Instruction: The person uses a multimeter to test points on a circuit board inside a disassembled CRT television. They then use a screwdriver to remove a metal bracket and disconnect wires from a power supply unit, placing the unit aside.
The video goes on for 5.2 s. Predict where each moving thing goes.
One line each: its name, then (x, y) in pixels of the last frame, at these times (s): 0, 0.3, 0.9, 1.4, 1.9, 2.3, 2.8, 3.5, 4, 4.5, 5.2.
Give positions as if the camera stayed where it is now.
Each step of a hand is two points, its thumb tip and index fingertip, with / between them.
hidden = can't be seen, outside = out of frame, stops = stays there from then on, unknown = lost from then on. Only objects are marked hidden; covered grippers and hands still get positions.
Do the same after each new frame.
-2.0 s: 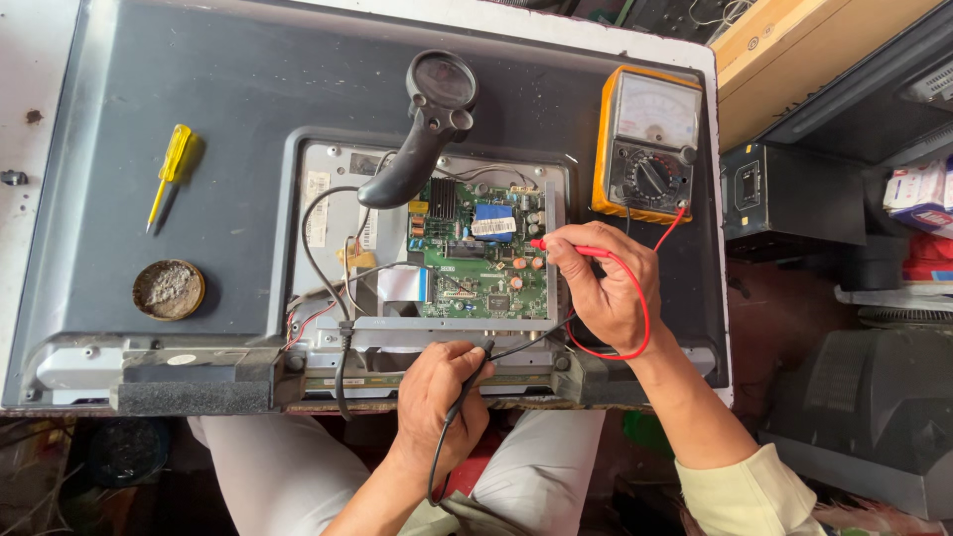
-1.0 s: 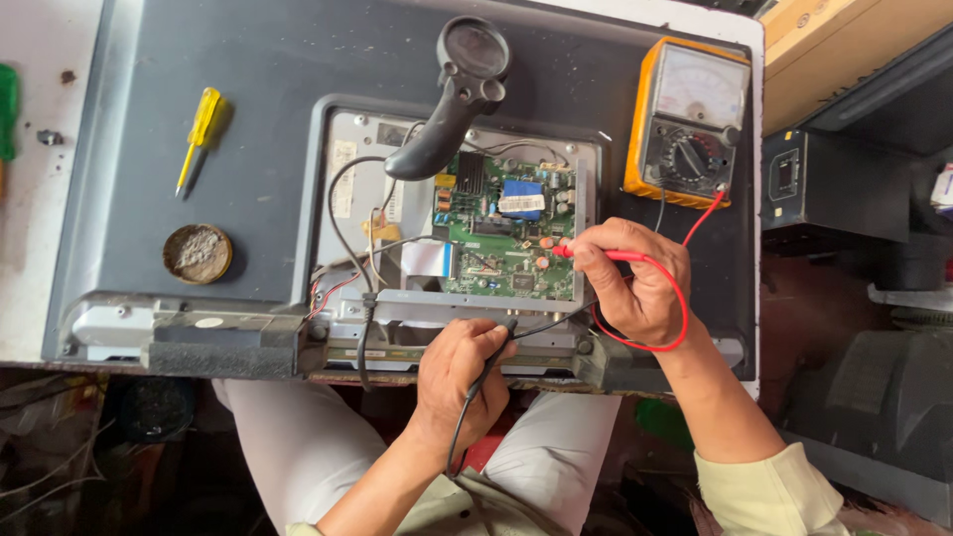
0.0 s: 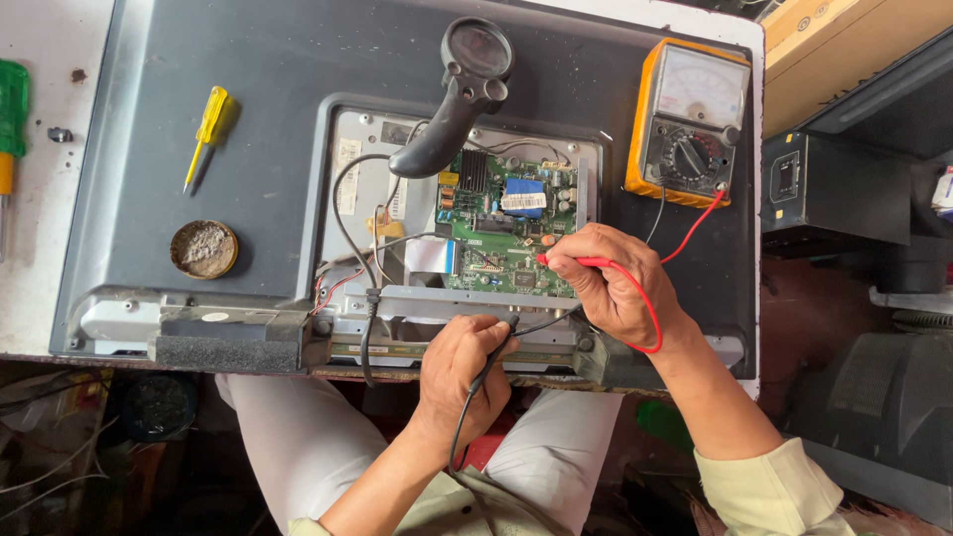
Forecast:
red test probe with lead: (575, 261) (575, 264) (574, 248) (577, 248) (568, 253) (559, 254) (564, 245) (575, 241) (617, 214) (628, 199) (610, 203)
right hand: (551, 265)/(556, 256) (552, 268)/(559, 256) (554, 253)/(554, 238) (555, 253)/(554, 238) (548, 260)/(551, 243) (538, 264)/(540, 243) (548, 249)/(546, 237) (550, 247)/(552, 230) (600, 207)/(599, 199) (613, 190)/(613, 184) (590, 197)/(592, 192)

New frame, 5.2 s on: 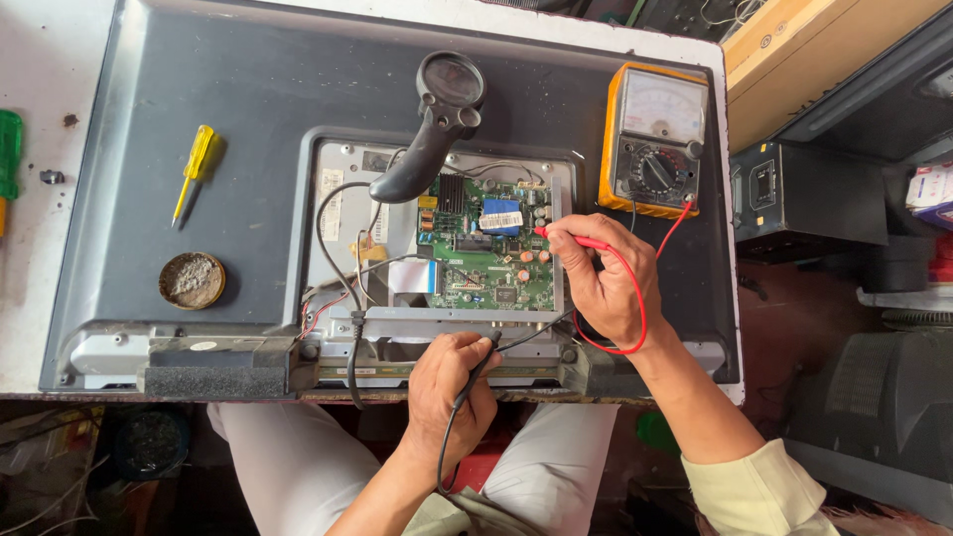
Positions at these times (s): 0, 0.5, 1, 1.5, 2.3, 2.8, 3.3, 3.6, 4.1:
red test probe with lead: (573, 238) (578, 245) (572, 247) (559, 255) (557, 257) (561, 250) stops
right hand: (554, 234)/(556, 228) (560, 238)/(560, 238) (553, 243)/(554, 241) (538, 255)/(541, 246) (535, 259)/(539, 249) (542, 251)/(545, 239) (541, 253)/(543, 241) (539, 254)/(537, 244) (537, 251)/(535, 242)

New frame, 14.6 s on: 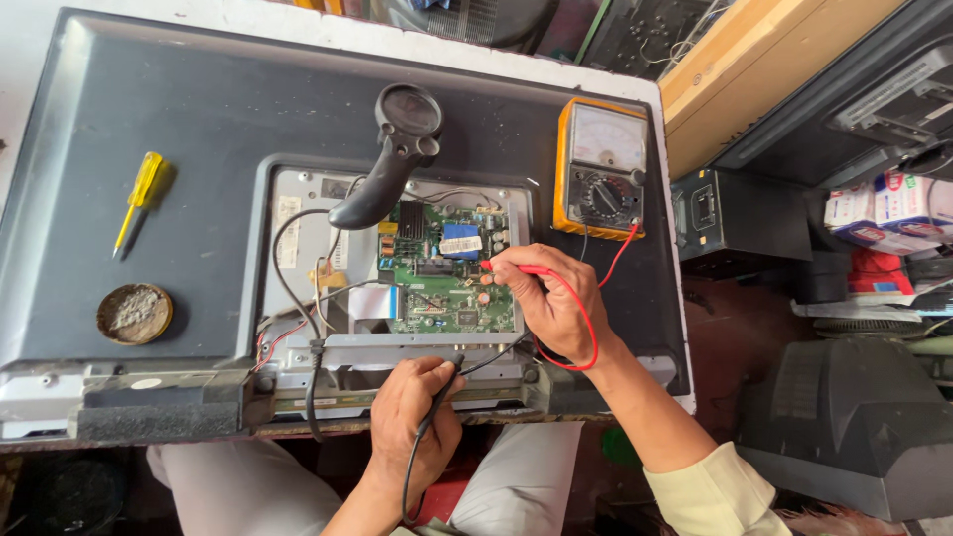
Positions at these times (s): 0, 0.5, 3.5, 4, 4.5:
red test probe with lead: (518, 268) (515, 272) (724, 442) (714, 439) (704, 435)
small yellow screwdriver: (137, 198) (137, 198) (131, 180) outside outside
left hand: (441, 388)/(446, 369) (439, 386)/(446, 367) (119, 190)/(118, 176) outside outside
right hand: (499, 268)/(498, 261) (499, 266)/(497, 260) (712, 381)/(720, 384) unknown

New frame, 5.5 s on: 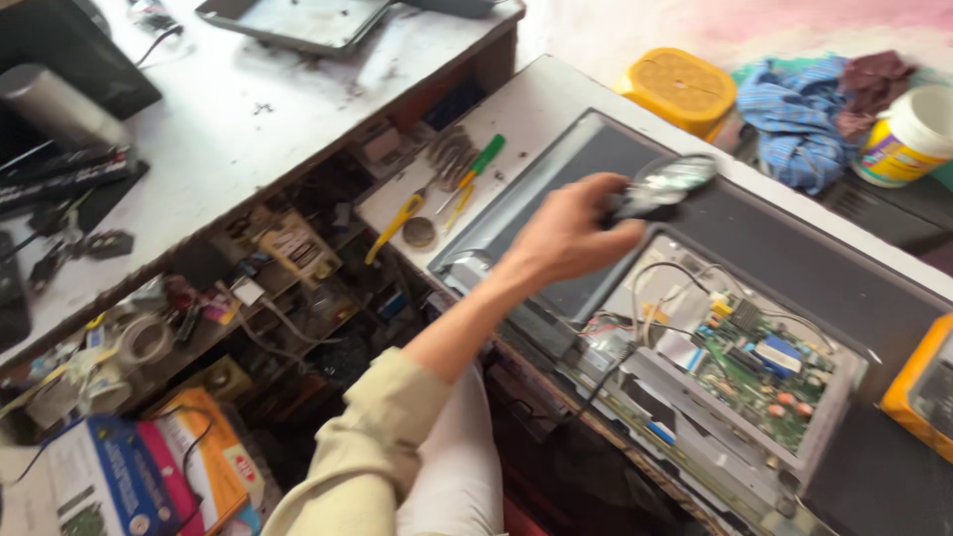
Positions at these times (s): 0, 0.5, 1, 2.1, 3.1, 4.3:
yellow analog multimeter: (926, 384) (926, 384) (926, 384) outside outside (459, 498)
red test probe with lead: hidden hidden outside outside outside (570, 494)
black handheld magnifying glass: (637, 198) (365, 431) hidden hidden hidden hidden
left hand: (630, 231)/(618, 196) (356, 432)/(370, 424) (552, 387)/(548, 366) outside outside (493, 474)/(498, 441)

